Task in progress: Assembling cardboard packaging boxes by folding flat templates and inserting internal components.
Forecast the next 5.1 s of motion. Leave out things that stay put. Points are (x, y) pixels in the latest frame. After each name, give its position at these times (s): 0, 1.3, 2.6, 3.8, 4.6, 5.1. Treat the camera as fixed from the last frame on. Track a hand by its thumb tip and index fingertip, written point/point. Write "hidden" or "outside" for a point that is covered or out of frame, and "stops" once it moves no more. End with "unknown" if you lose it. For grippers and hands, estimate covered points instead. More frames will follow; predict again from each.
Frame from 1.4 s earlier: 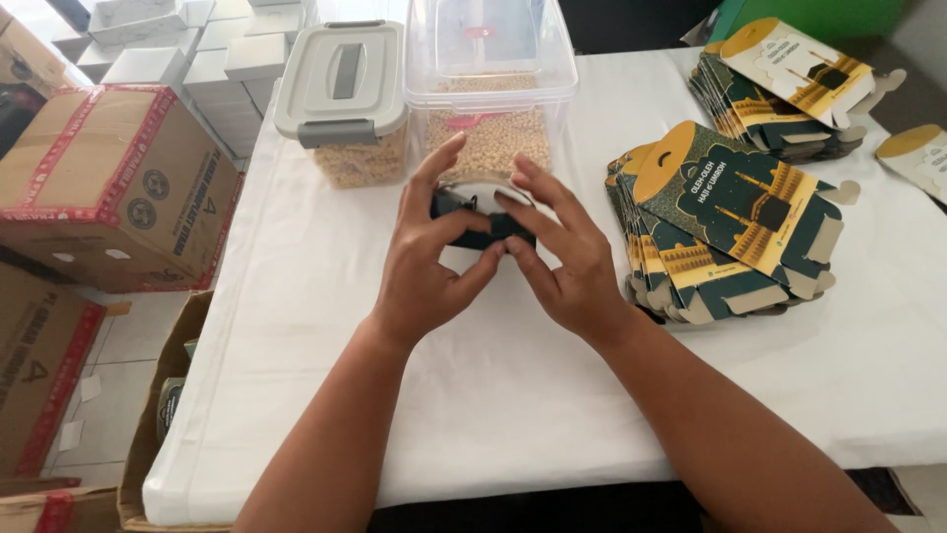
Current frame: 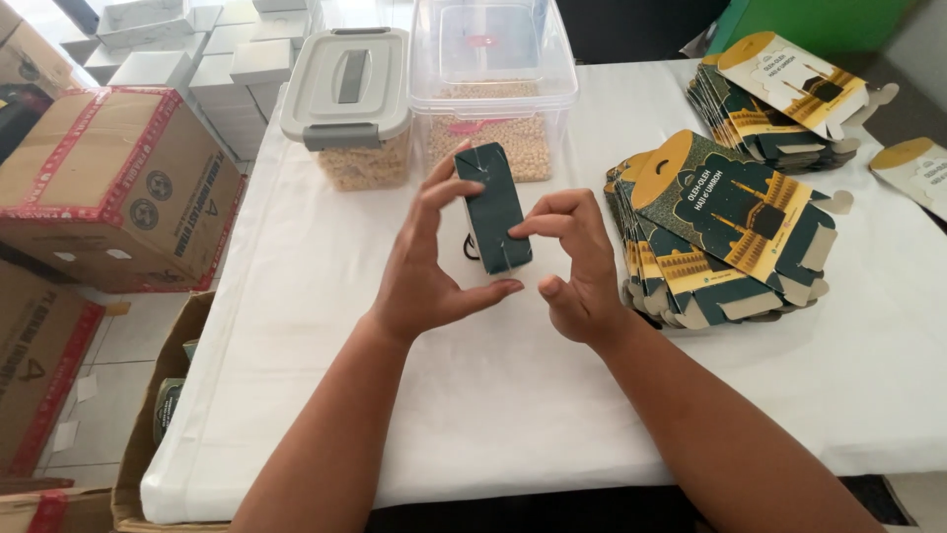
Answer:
dark green and gold gift box: (493, 209) (510, 211) (515, 241) (478, 220) (493, 240) (489, 231)
left hand: (525, 284)/(475, 188) (541, 282)/(500, 201) (499, 258)/(487, 203) (510, 278)/(452, 168) (503, 266)/(492, 190) (507, 278)/(464, 180)
right hand: (549, 291)/(512, 235) (512, 267)/(566, 168) (505, 268)/(545, 212) (534, 214)/(520, 181) (528, 236)/(519, 197) (540, 238)/(543, 227)

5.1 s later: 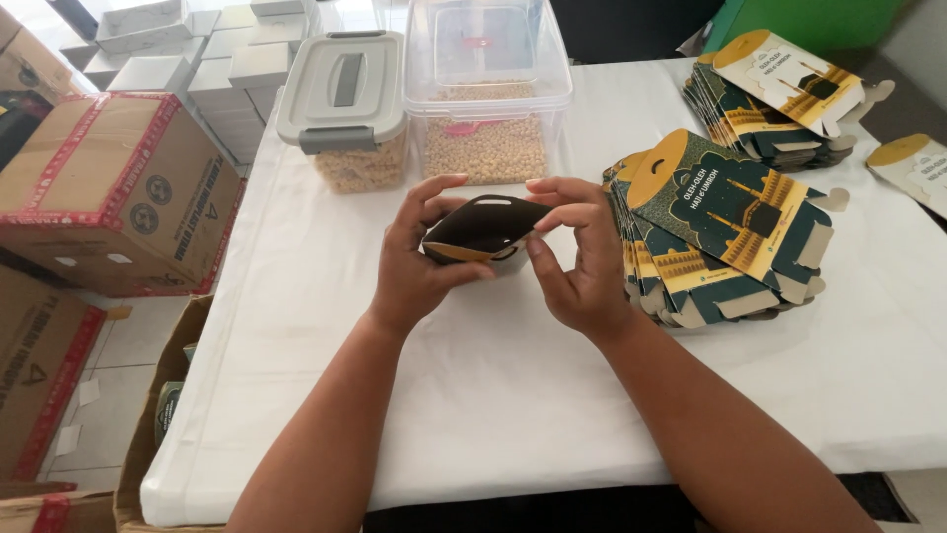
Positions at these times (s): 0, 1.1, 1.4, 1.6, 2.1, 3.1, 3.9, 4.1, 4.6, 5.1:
dark green and gold gift box: (484, 231) (484, 236) (483, 236) (483, 236) (482, 242) (486, 242) (470, 207) (379, 233) (161, 316) hidden
left hand: (503, 278)/(459, 180) (468, 226)/(453, 225) (469, 221)/(454, 225) (471, 224)/(455, 207) (480, 230)/(449, 235) (470, 217)/(459, 234) (469, 266)/(410, 179) (383, 298)/(317, 222) (103, 307)/(26, 309) (449, 233)/(435, 209)
right hand: (535, 237)/(538, 227) (510, 233)/(519, 197) (509, 232)/(517, 200) (508, 235)/(528, 197) (497, 247)/(520, 220) (564, 219)/(527, 209) (479, 237)/(502, 196) (473, 258)/(462, 265) (475, 277)/(462, 276) (532, 253)/(541, 217)

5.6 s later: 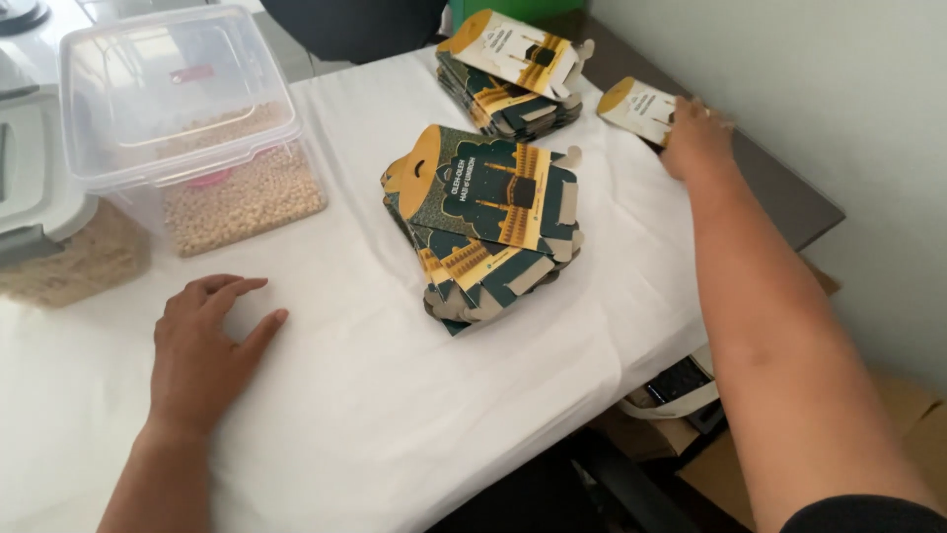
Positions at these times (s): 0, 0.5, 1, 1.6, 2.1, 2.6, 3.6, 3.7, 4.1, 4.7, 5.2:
white and gold gift box: (651, 114) (638, 19) (151, 387) (103, 308) (77, 330) (90, 355) (86, 333) (99, 320) (56, 325) (69, 313) (77, 321)
left hand: (277, 316)/(262, 284) (268, 313)/(253, 281) (172, 327)/(203, 298) (222, 318)/(118, 255) (251, 323)/(75, 250) (242, 344)/(206, 301) (250, 354)/(236, 291) (256, 360)/(240, 295) (261, 353)/(225, 298) (264, 335)/(235, 312) (192, 354)/(13, 290)
right hand: (665, 149)/(682, 97) (678, 9)/(691, 49) (232, 306)/(197, 309) (251, 290)/(233, 222) (244, 298)/(256, 192) (253, 306)/(233, 260) (244, 351)/(238, 299) (248, 349)/(238, 301) (244, 342)/(224, 307) (249, 323)/(257, 293) (245, 341)/(264, 285)

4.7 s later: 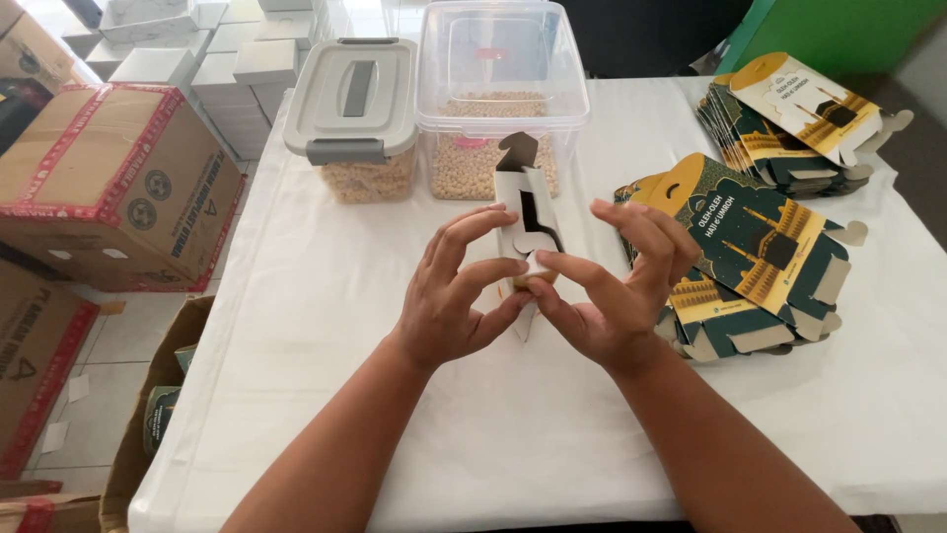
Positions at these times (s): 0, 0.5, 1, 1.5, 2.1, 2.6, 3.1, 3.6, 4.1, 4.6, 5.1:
white and gold gift box: (525, 225) (514, 236) (534, 257) (516, 258) (509, 244) (507, 242) (518, 248) (527, 258) (526, 258) (526, 257) (511, 254)
left hand: (534, 292)/(526, 265) (503, 285)/(426, 190) (526, 305)/(504, 247) (531, 327)/(527, 276) (523, 312)/(515, 308) (510, 281)/(471, 253) (503, 266)/(489, 241) (526, 292)/(523, 253) (533, 295)/(524, 260) (529, 289)/(520, 268) (511, 273)/(514, 253)
right hand: (533, 278)/(544, 256) (520, 291)/(548, 251) (569, 267)/(566, 198) (554, 326)/(536, 280) (539, 305)/(520, 291) (519, 350)/(511, 286) (590, 264)/(572, 241) (530, 260)/(528, 247) (527, 254)/(530, 255) (531, 255)/(530, 258) (539, 264)/(523, 233)

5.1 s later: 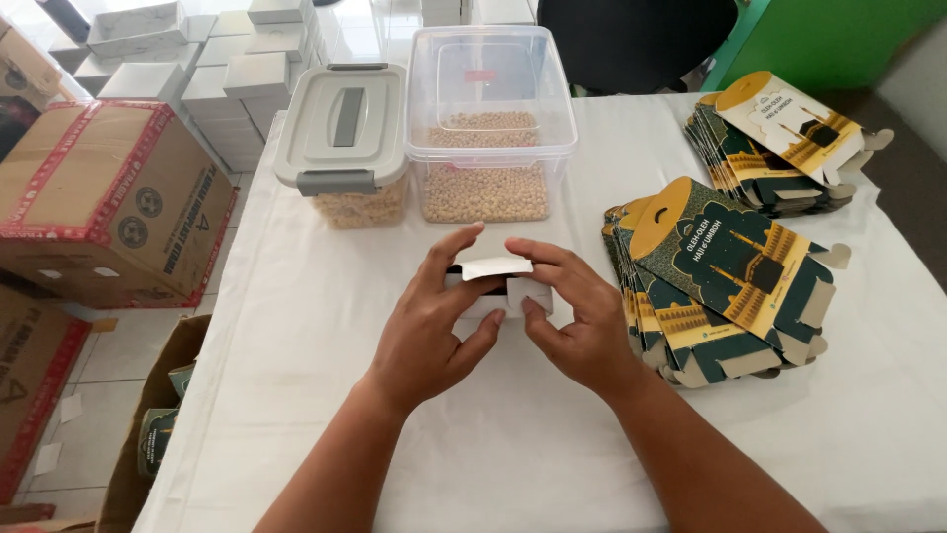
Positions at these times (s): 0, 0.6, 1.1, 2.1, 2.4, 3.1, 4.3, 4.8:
white and gold gift box: (499, 289) (488, 289) (494, 266) (510, 297) (523, 311) (514, 297) (510, 299) (517, 291)
left hand: (499, 307)/(503, 286) (504, 307)/(497, 297) (476, 286)/(457, 257) (538, 376)/(495, 284) (540, 389)/(512, 319) (531, 366)/(498, 302) (516, 375)/(482, 283) (524, 336)/(495, 268)
right hand: (527, 298)/(510, 268) (507, 307)/(506, 271) (530, 285)/(538, 245) (564, 342)/(530, 299) (570, 344)/(542, 290) (526, 307)/(537, 238) (511, 353)/(545, 255) (517, 328)/(550, 277)

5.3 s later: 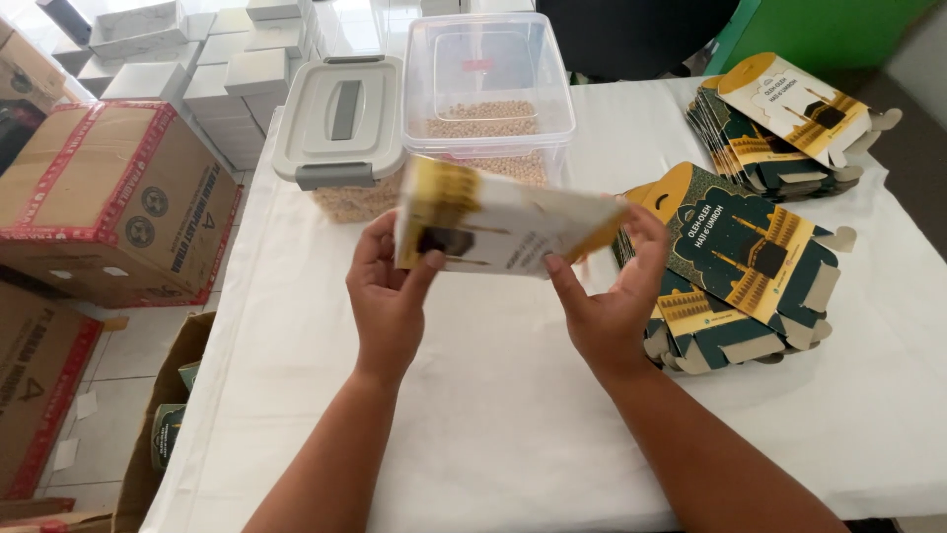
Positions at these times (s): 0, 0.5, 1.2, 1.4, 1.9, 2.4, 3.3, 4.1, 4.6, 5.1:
white and gold gift box: (503, 225) (499, 226) (478, 265) (503, 286) (490, 278) (484, 270) (488, 270) (491, 280) (493, 278) (490, 267)
left hand: (439, 252)/(408, 215) (455, 254)/(416, 201) (517, 310)/(429, 202) (527, 322)/(461, 220) (527, 329)/(454, 219) (453, 260)/(422, 206) (473, 268)/(471, 260) (468, 272)/(461, 278) (472, 270)/(467, 269) (455, 262)/(442, 210)
right hand: (547, 255)/(621, 209) (543, 253)/(569, 217) (546, 260)/(532, 234) (571, 285)/(563, 255) (542, 299)/(547, 282) (530, 265)/(529, 233) (535, 257)/(536, 247) (524, 281)/(530, 258) (536, 274)/(517, 244) (531, 257)/(546, 195)

